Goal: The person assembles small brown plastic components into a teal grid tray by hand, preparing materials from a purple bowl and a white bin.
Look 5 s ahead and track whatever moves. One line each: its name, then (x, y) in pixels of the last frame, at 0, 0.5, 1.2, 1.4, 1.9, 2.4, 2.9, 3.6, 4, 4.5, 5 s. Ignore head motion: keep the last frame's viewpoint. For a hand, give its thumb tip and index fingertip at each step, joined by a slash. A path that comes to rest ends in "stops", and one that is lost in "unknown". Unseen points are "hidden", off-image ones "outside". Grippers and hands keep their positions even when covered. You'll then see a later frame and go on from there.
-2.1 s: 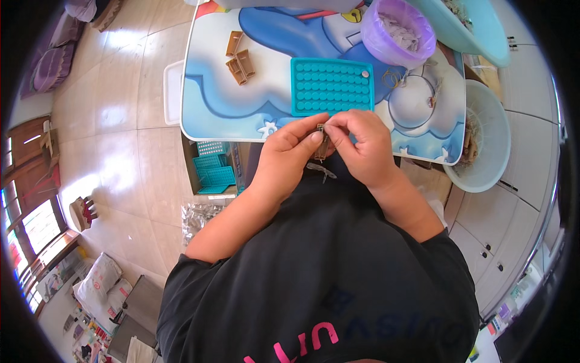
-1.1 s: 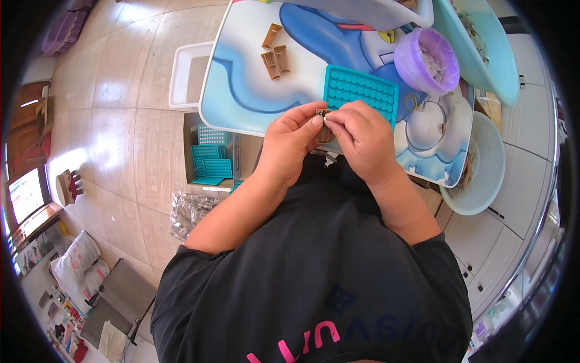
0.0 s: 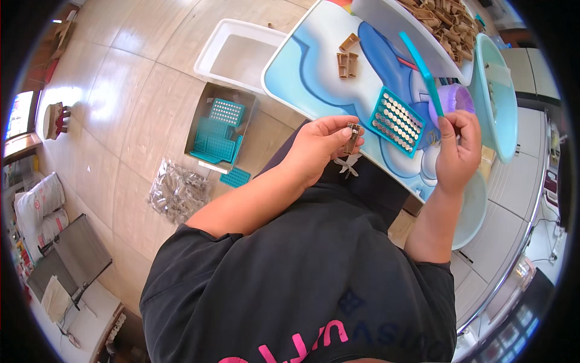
empty teal grid tray: (423, 73) (233, 123) stops
brown battery case with LED wire: (351, 139) (248, 169) (202, 151) (270, 134) (376, 146) stops
left hand: (349, 129)/(356, 122) (237, 161)/(250, 144) (190, 145)/(198, 125) (259, 124)/(271, 107) (378, 136)/(383, 130) (380, 136)/(384, 131) stops
right hand: (442, 118)/(445, 120) (250, 129)/(254, 129) (238, 144)/(235, 138) (292, 165)/(288, 159) (412, 153)/(416, 148) (407, 154)/(412, 153) (394, 147)/(402, 147) (390, 148)/(395, 144) (414, 149)/(419, 145) (404, 147)/(410, 146) (391, 144)/(396, 143)

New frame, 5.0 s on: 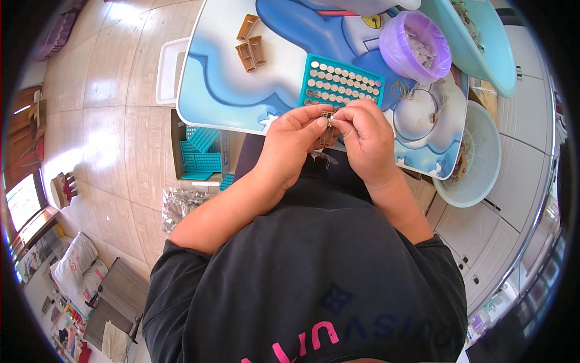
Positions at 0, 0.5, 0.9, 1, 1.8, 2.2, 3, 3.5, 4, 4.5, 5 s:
brown battery case with LED wire: (327, 129) (313, 133) (275, 127) (271, 126) (326, 160) (321, 148) (325, 154) (334, 162) (348, 168) (339, 167) (338, 159)
brown plastic half shell: (256, 50) (256, 50) (260, 49) (260, 48) (343, 136) (338, 154) (328, 159) (337, 162) (350, 170) (343, 167) (342, 157)
left hand: (324, 117)/(331, 109) (310, 117)/(320, 112) (267, 111)/(277, 105) (263, 110)/(273, 103) (324, 140)/(343, 140) (322, 127)/(331, 119) (321, 129)/(339, 129) (341, 169)/(329, 113) (337, 172)/(335, 157) (338, 161)/(349, 156) (340, 148)/(350, 142)
right hand: (339, 119)/(343, 117) (341, 119)/(342, 108) (268, 61)/(256, 26) (266, 61)/(253, 26) (341, 156)/(348, 115) (325, 172)/(355, 120) (323, 174)/(345, 120) (344, 167)/(350, 137) (363, 176)/(363, 154) (358, 166)/(361, 142) (410, 40)/(404, 37)

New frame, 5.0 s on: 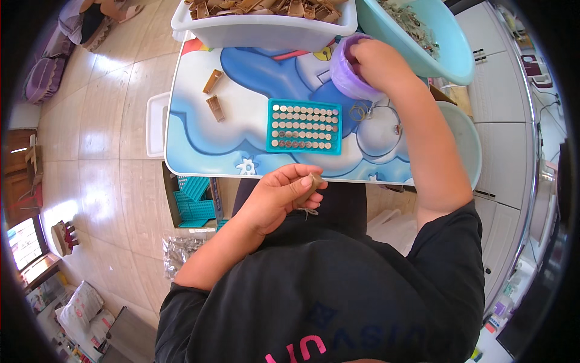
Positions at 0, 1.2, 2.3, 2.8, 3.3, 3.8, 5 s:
brown battery case with LED wire: (309, 188) (306, 189) (314, 189) (317, 190) (316, 190) (330, 192) hidden
brown plastic half shell: (312, 186) (308, 187) (316, 187) (319, 189) (317, 188) (332, 190) hidden
left hand: (308, 178)/(318, 171) (298, 171)/(315, 168) (307, 174)/(322, 166) (310, 176)/(326, 171) (312, 175)/(326, 170) (326, 198)/(322, 174) (261, 141)/(265, 130)
right hand: (360, 62)/(355, 61) (321, 183)/(328, 180) (326, 179)/(331, 178) (326, 181)/(332, 180) (328, 184)/(335, 182) (343, 186)/(338, 175) (405, 131)/(402, 119)

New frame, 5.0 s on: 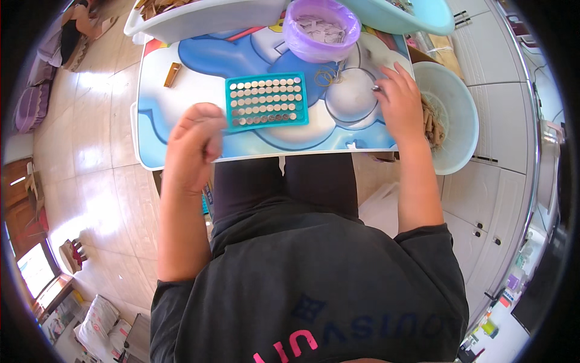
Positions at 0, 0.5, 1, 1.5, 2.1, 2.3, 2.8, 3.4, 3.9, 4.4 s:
brown plastic half shell: hidden (283, 154) (313, 131) (315, 121) (320, 156) (325, 152) (332, 138) (291, 163) (274, 168) (268, 157)
bundled LED wire with switch: (373, 69) (343, 119) (310, 172) (327, 147) (371, 140) (371, 142) (346, 166) (322, 176) (309, 174) (306, 173)
left hand: (215, 123)/(218, 111) (307, 152)/(306, 139) (330, 134)/(335, 128) (331, 125)/(334, 127) (337, 153)/(333, 157) (341, 151)/(339, 155) (342, 141)/(343, 144) (303, 168)/(313, 163) (283, 167)/(288, 182) (277, 161)/(290, 166)
right hand: (382, 91)/(375, 78) (326, 119)/(328, 107) (394, 152)/(396, 129) (341, 180)/(340, 180) (316, 153)/(318, 151) (314, 163)/(317, 160) (358, 196)/(363, 189) (338, 143)/(339, 125) (287, 158)/(283, 151) (289, 149)/(279, 141)

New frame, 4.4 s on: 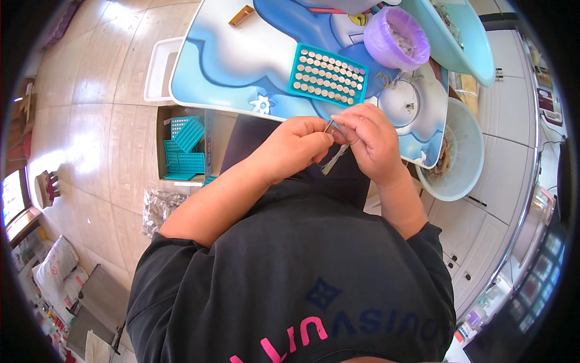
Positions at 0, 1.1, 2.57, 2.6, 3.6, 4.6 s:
brown plastic half shell: (327, 130) (312, 134) (310, 129) (310, 130) (314, 129) (314, 123)
bundled LED wire with switch: (334, 160) (313, 164) (315, 161) (313, 163) (307, 162) (309, 151)
left hand: (332, 136)/(340, 146) (307, 110)/(322, 105) (303, 110)/(309, 104) (305, 111)/(310, 106) (309, 116)/(317, 112) (311, 112)/(317, 105)
right hand: (344, 130)/(341, 118) (328, 123)/(330, 117) (320, 135)/(322, 123) (325, 129)/(328, 116) (357, 104)/(360, 99) (328, 119)/(333, 114)

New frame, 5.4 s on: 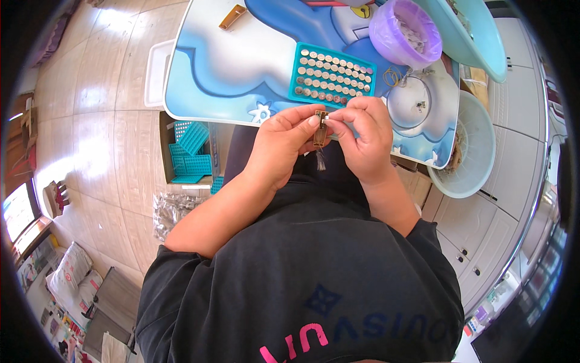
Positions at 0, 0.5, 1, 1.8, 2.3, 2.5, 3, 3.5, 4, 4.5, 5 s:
brown plastic half shell: (320, 129) (319, 130) (320, 129) (321, 129) (314, 135) (302, 130) (292, 124) (320, 142) (333, 151) (326, 145) (324, 147)
brown plastic half shell: (232, 17) (232, 17) (232, 17) (232, 17) (232, 17) (232, 17) (274, 58) (331, 129) (357, 146) (346, 150) (344, 148)
bundled LED wire with switch: (320, 160) (321, 163) (317, 162) (321, 159) (315, 167) (308, 165) (304, 158) (324, 186) (333, 192) (328, 181) (311, 177)
left hand: (315, 116)/(323, 110) (314, 117)/(322, 110) (314, 115)/(323, 109) (316, 116)/(324, 109) (312, 116)/(323, 113) (299, 111)/(309, 109) (286, 103)/(292, 102) (322, 120)/(333, 116) (337, 132)/(344, 128) (329, 128)/(334, 121) (323, 122)/(333, 119)
right hand: (331, 121)/(339, 118) (328, 123)/(335, 119) (363, 102)/(367, 93) (334, 120)/(340, 115) (329, 129)/(330, 120) (321, 94)/(319, 78) (234, 35)/(238, 20) (317, 149)/(332, 120) (343, 168)/(362, 124) (331, 168)/(356, 129) (331, 166)/(357, 130)

